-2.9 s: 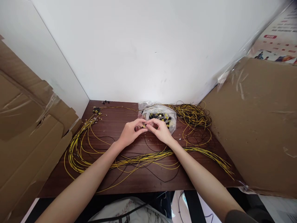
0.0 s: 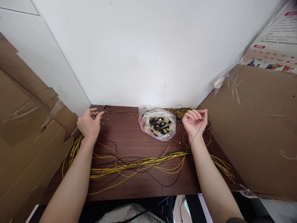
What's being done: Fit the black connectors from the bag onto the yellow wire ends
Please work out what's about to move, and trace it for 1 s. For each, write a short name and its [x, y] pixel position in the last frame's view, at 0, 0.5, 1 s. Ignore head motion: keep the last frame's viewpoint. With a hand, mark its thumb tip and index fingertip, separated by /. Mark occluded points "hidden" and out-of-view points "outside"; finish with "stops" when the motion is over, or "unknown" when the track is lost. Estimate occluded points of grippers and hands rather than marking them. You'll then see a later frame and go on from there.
yellow and black wire with connector: [148, 113] [145, 111] [141, 113]
right hand: [206, 109]/[204, 113] [185, 106]/[183, 106] [174, 111]/[178, 107]

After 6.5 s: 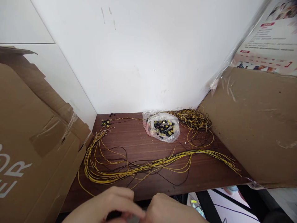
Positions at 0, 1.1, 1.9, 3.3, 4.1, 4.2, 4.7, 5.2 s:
thin yellow and black wire pair: hidden hidden hidden hidden hidden [148, 138] [143, 138] [141, 136]
left hand: [129, 218]/[142, 211] [141, 135]/[143, 139] [111, 131]/[116, 127] [142, 139]/[142, 128] [138, 136]/[140, 138] [139, 137]/[141, 138] [140, 139]/[142, 140] [140, 139]/[141, 141]
right hand: outside outside [145, 145]/[143, 147] [146, 140]/[141, 135] [168, 122]/[166, 119] [162, 124]/[158, 122] [146, 138]/[145, 141] [165, 123]/[164, 125]

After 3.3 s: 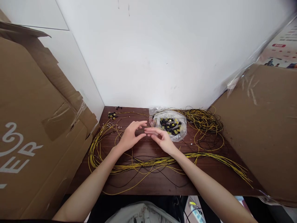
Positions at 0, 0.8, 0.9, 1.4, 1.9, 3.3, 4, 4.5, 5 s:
thin yellow and black wire pair: hidden hidden [153, 134] [148, 133] [146, 131] [155, 132] [151, 134] [159, 135] [148, 137]
left hand: [146, 134]/[147, 123] [143, 130]/[145, 133] [144, 131]/[145, 133] [145, 134]/[147, 135] [145, 133]/[145, 136] [147, 137]/[145, 141] stops
right hand: [150, 135]/[146, 130] [176, 119]/[174, 116] [169, 121]/[165, 119] [151, 134]/[150, 136] [172, 120]/[170, 122] [181, 114]/[181, 119] [146, 136]/[150, 140] [184, 113]/[182, 117] [146, 139]/[149, 137]

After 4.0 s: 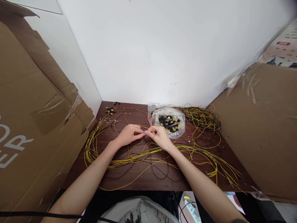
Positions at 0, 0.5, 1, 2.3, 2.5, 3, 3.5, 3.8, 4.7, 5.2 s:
thin yellow and black wire pair: [149, 131] [157, 131] [146, 134] [174, 125] [180, 121] [158, 155] [175, 145] [180, 139] [164, 145] [177, 138]
long bundle of yellow and black wires: [148, 153] [148, 153] [148, 153] [148, 153] [148, 153] [144, 154] [146, 143] [146, 143] [145, 142] [145, 141]
left hand: [145, 134]/[144, 137] [145, 134]/[145, 137] [145, 135]/[145, 137] [144, 135]/[146, 137] [141, 138]/[145, 135] [130, 170]/[141, 137] [123, 141]/[126, 143] [125, 158]/[129, 135] [125, 142]/[124, 146] [124, 143]/[126, 144]
right hand: [144, 132]/[148, 137] [183, 110]/[180, 114] [144, 136]/[147, 134] [179, 112]/[178, 116] [175, 117]/[178, 117] [151, 161]/[153, 144] [170, 145]/[171, 146] [172, 141]/[172, 138] [157, 144]/[160, 147] [163, 137]/[163, 138]

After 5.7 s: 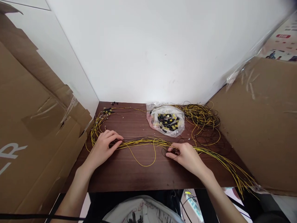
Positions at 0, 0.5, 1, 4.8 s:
thin yellow and black wire pair: [172, 151] [173, 143] [174, 143] [174, 117]
long bundle of yellow and black wires: [146, 141] [149, 141] [150, 140] [153, 144]
left hand: [122, 142]/[123, 141] [149, 164]/[152, 157] [135, 142]/[136, 145] [160, 120]/[161, 119]
right hand: [168, 153]/[170, 154] [169, 142]/[167, 140] [170, 142]/[170, 143] [172, 111]/[166, 116]

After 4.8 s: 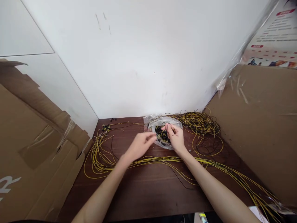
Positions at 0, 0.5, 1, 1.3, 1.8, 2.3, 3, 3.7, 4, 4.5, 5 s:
thin yellow and black wire pair: [169, 130] [181, 131] [169, 133] [159, 137] [157, 140] [156, 131] [144, 138] [148, 140] [150, 142] [149, 127] [146, 129]
left hand: [155, 135]/[156, 133] [165, 169]/[164, 169] [163, 154]/[165, 155] [152, 141]/[157, 137] [153, 141]/[155, 140] [136, 130]/[135, 129] [123, 129]/[122, 130] [147, 138]/[147, 138] [151, 142]/[151, 142] [134, 129]/[133, 128] [120, 126]/[119, 127]
right hand: [166, 124]/[162, 129] [182, 120]/[179, 122] [175, 123]/[165, 122] [162, 134]/[154, 127] [158, 140]/[150, 136] [183, 120]/[181, 123] [200, 117]/[197, 122] [167, 134]/[164, 123] [154, 146]/[149, 136] [165, 133]/[162, 133] [169, 131]/[167, 132]

